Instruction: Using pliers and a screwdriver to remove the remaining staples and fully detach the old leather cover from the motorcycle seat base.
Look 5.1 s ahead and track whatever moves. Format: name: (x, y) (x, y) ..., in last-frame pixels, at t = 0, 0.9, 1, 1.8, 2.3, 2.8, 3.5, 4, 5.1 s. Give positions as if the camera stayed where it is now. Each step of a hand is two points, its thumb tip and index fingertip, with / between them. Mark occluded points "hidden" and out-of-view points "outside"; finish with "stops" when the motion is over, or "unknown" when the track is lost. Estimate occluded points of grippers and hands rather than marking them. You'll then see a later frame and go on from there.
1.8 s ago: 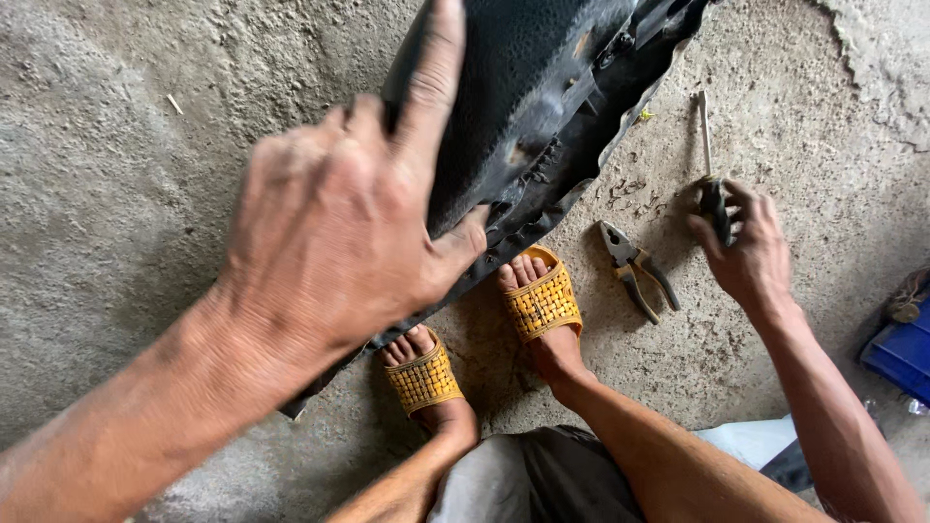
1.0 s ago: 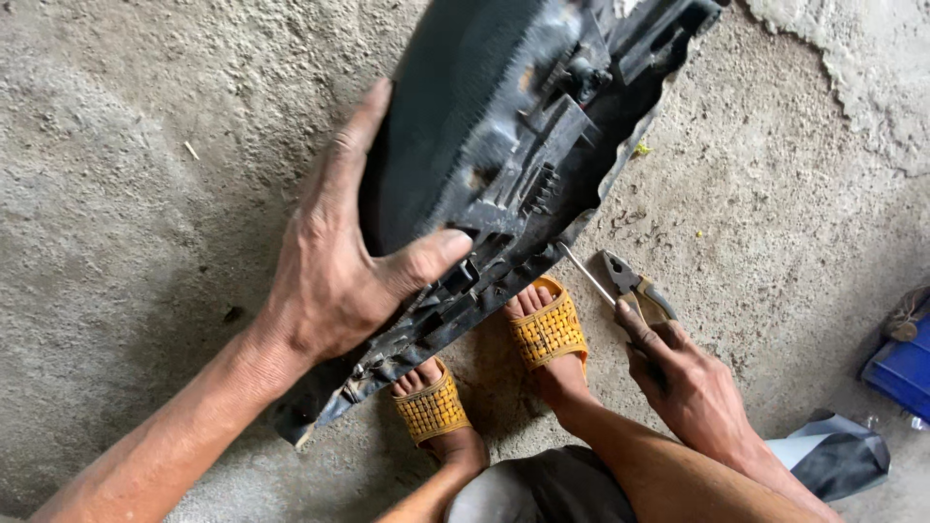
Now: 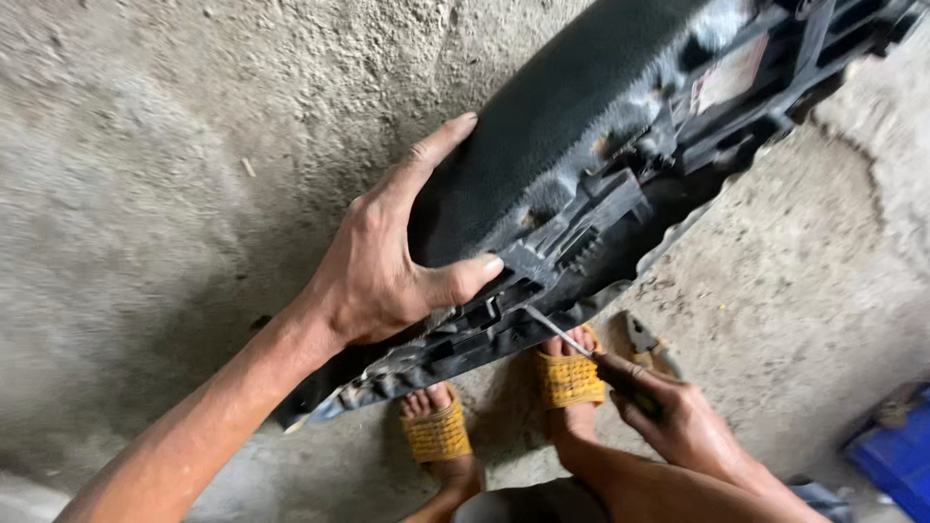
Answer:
black motorcycle seat: (589, 189) (520, 200) (520, 200) (520, 200) (520, 200) (520, 200) (579, 258) (640, 336) (597, 309)
black-handled screwdriver: (596, 360) (646, 456) (637, 447) (692, 437) (770, 455) (749, 409) (672, 295) (621, 392) (581, 404)
left hand: (487, 274)/(466, 128) outside outside (454, 419)/(437, 399) (623, 397)/(618, 399) (584, 277)/(576, 245) (489, 203)/(507, 127) (653, 284)/(737, 287) (711, 231)/(723, 249)
right hand: (618, 409)/(600, 364) (649, 513)/(659, 464) (640, 509)/(652, 450) (675, 469)/(673, 464) (744, 479)/(744, 462) (727, 438)/(729, 428) (672, 332)/(685, 326) (630, 437)/(640, 395) (583, 439)/(593, 416)

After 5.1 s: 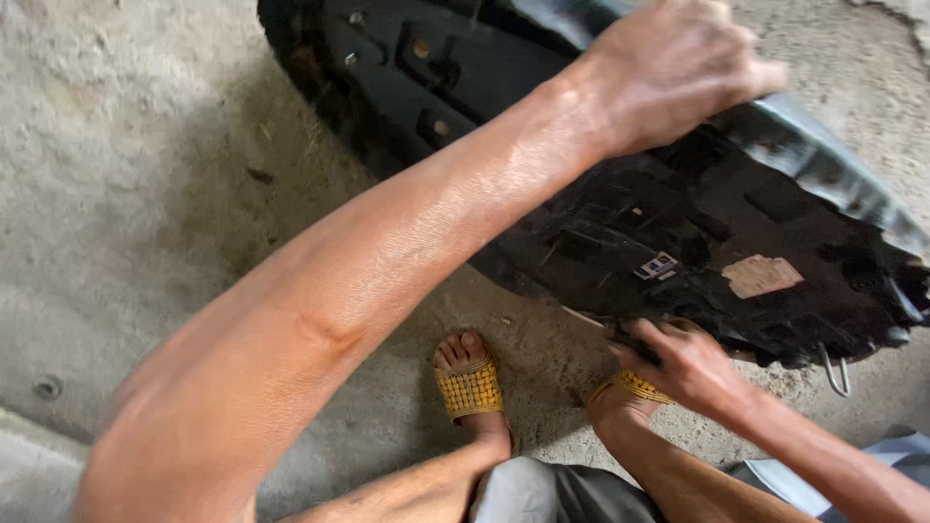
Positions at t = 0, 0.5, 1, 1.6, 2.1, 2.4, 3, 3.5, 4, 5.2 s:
black motorcycle seat: (610, 196) (620, 199) (627, 189) (623, 181) (630, 187) (602, 186) (609, 198) (620, 191) (613, 191) (614, 180)
black-handled screwdriver: (613, 330) (577, 325) (573, 311) (550, 302) (532, 280) (541, 298) (521, 303) (529, 302) (506, 288) (494, 266)
left hand: (726, 78)/(742, 96) (738, 64)/(737, 94) (743, 59)/(744, 87) (739, 49)/(736, 82) (719, 51)/(755, 69) (736, 43)/(736, 82) (748, 55)/(752, 82) (709, 36)/(741, 76) (729, 58)/(734, 71) (725, 47)/(718, 64)
right hand: (618, 365)/(628, 342) (569, 345)/(588, 327) (567, 342)/(583, 321) (545, 327)/(562, 309) (533, 310)/(552, 279) (551, 337)/(550, 300) (510, 325)/(523, 288) (530, 329)/(520, 287) (508, 317)/(500, 278) (505, 294)/(490, 258)

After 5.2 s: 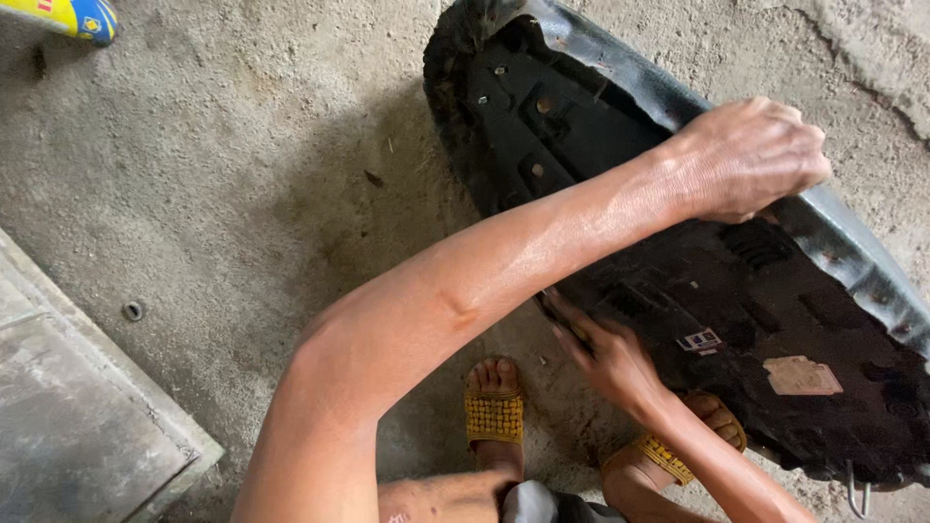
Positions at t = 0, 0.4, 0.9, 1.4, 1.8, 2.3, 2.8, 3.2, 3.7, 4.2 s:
black motorcycle seat: (683, 261) (684, 255) (712, 272) (712, 269) (695, 262) (683, 244) (677, 236) (690, 238) (694, 253) (704, 258)
black-handled screwdriver: (554, 309) (558, 309) (554, 285) (561, 292) (566, 298) (519, 252) (518, 245) (519, 234) (505, 243) (512, 216)
left hand: (807, 175)/(797, 187) (805, 176)/(807, 190) (783, 162)/(803, 177) (775, 175)/(807, 181) (742, 239)/(784, 169) (736, 164)/(688, 108) (704, 131)/(695, 98) (686, 117)/(702, 91) (675, 123)/(687, 96) (677, 131)/(673, 109)
right hand: (558, 337)/(551, 302) (543, 321)/(543, 306) (539, 291)/(552, 298) (565, 282)/(539, 246) (572, 336)/(571, 292) (526, 286)/(522, 245) (521, 274)/(517, 234) (514, 255)/(515, 219) (501, 260)/(503, 222) (504, 231)/(502, 217)

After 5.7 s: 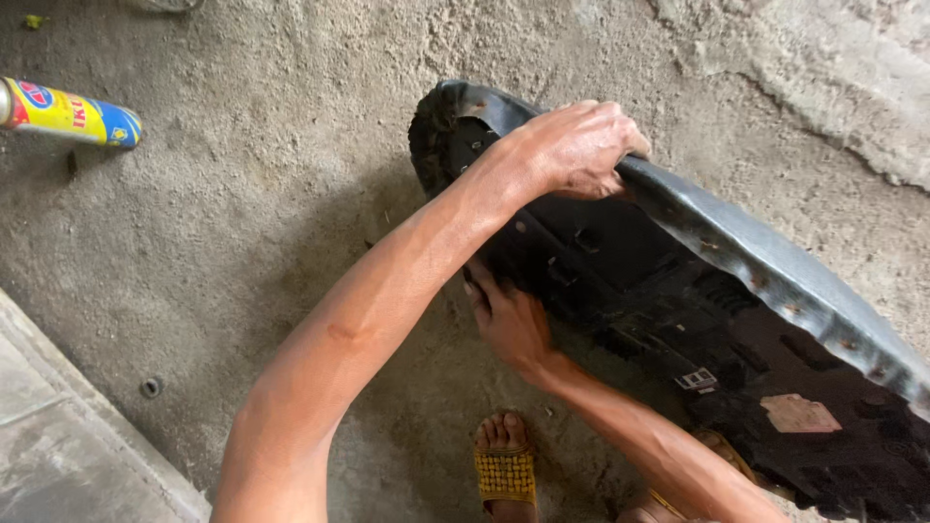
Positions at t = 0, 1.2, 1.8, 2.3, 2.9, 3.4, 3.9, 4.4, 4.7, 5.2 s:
black motorcycle seat: (676, 298) (684, 309) (684, 313) (682, 321) (519, 239) (540, 285) (560, 271) (558, 250) (546, 243) (535, 245)
black-handled screwdriver: (472, 279) (498, 259) (665, 451) (687, 422) (846, 331) (850, 338) stops
yellow and grey pliers: hidden hidden hidden (738, 420) (738, 420) (741, 408) (660, 377) (576, 340) (583, 336) (672, 378)
left hand: (637, 202)/(633, 179) (604, 178)/(625, 175) (617, 186)/(656, 188) (482, 250)/(547, 226) (410, 269)/(403, 214) (514, 356)/(505, 302) (495, 371)/(549, 290) (490, 322)/(514, 264) (456, 295)/(466, 227) (452, 283)/(444, 223)
right hand: (464, 294)/(466, 269) (501, 281)/(492, 261) (650, 498)/(645, 465) (663, 456)/(657, 442) (810, 339)/(824, 312) (731, 470)/(776, 420) (657, 424)/(637, 415) (590, 373)/(567, 376) (586, 367)/(581, 385) (662, 412)/(646, 415)

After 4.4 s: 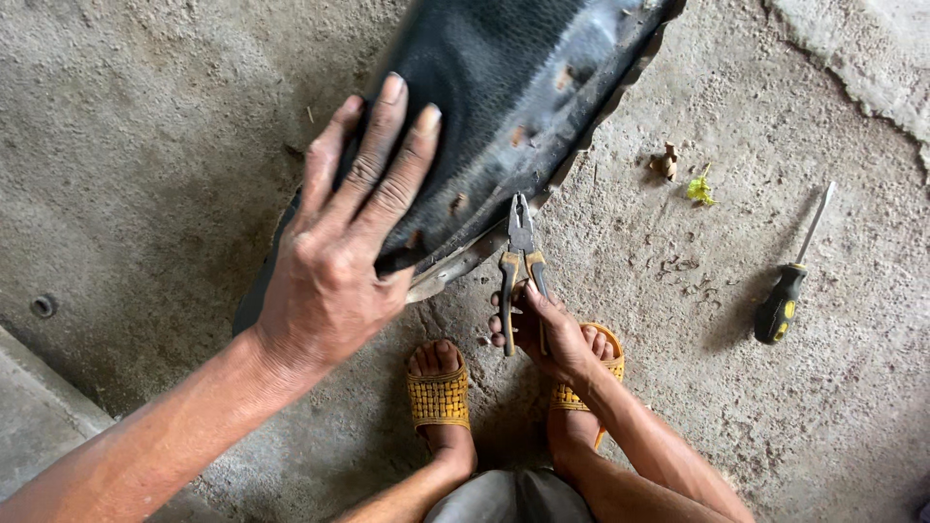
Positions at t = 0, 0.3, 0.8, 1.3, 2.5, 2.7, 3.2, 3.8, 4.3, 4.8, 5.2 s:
black motorcycle seat: (487, 123) (475, 117) (464, 122) (471, 121) (460, 134) (457, 132) (491, 128) (472, 151) (470, 171) (450, 158) (440, 147)
yellow and grey pliers: (522, 264) (528, 261) (612, 306) (620, 315) (551, 239) (548, 237) (650, 314) (624, 346) (502, 335) (472, 322) (478, 313)
left hand: (405, 216)/(426, 131) (369, 186)/(362, 71) (363, 168)/(337, 68) (373, 193)/(365, 105) (366, 188)/(345, 93) (373, 183)/(338, 89) (407, 219)/(401, 132) (430, 231)/(443, 156) (469, 249)/(471, 155) (456, 218)/(439, 131) (419, 211)/(419, 122)
right hand: (530, 297)/(508, 300) (527, 290)/(521, 308) (598, 337)/(583, 341) (612, 349)/(581, 341) (541, 271)/(546, 284) (547, 274)/(560, 283) (638, 345)/(623, 354) (620, 380)/(634, 387) (514, 376)/(524, 387) (478, 352)/(478, 360) (480, 350)/(484, 354)

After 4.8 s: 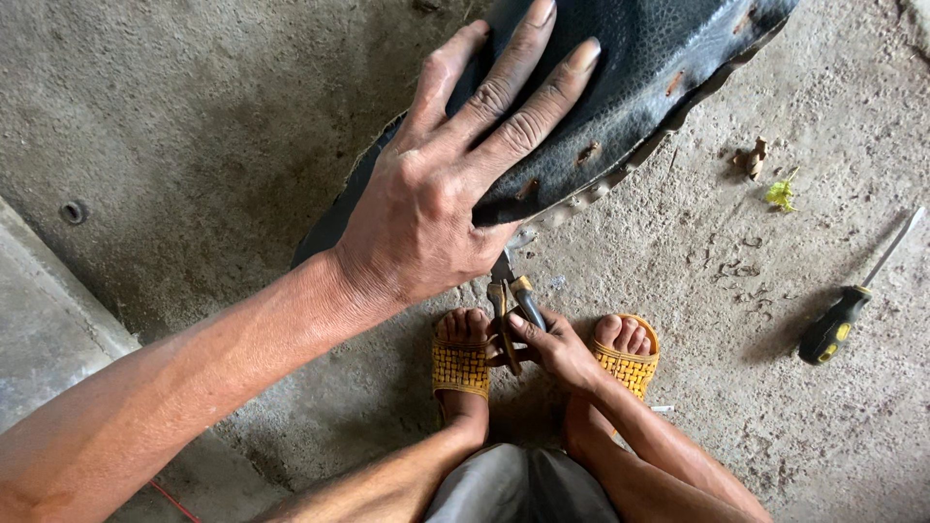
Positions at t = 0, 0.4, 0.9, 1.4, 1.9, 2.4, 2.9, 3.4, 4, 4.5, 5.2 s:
black motorcycle seat: (581, 102) (569, 88) (596, 90) (603, 94) (603, 110) (555, 93) (611, 137) (596, 135) (535, 148) (581, 132) (582, 154)
black-handled screwdriver: (860, 289) (860, 289) (860, 289) (860, 289) (860, 289) (868, 300) (706, 311) (735, 307) (724, 294) (737, 298) (687, 363)
yellow and grey pliers: (510, 295) (515, 287) (678, 320) (696, 357) (683, 368) (679, 359) stops
left hand: (567, 174)/(581, 67) (521, 161)/(558, 54) (501, 143)/(549, 53) (492, 167)/(552, 67) (541, 247)/(601, 110) (423, 102)/outside (512, 267)/(489, 126) (547, 256)/(452, 130) (465, 303)/(433, 256) (498, 256)/(437, 112) (509, 267)/(469, 134)
right hand: (513, 326)/(510, 334) (512, 324)/(515, 329) (665, 354)/(646, 356) (675, 389)/(659, 389) (666, 410)/(680, 398) (824, 340)/(858, 320) (703, 364)/(714, 325) (747, 364)/(729, 323) (742, 352)/(723, 326) (753, 341)/(734, 306) (704, 409)/(696, 375)

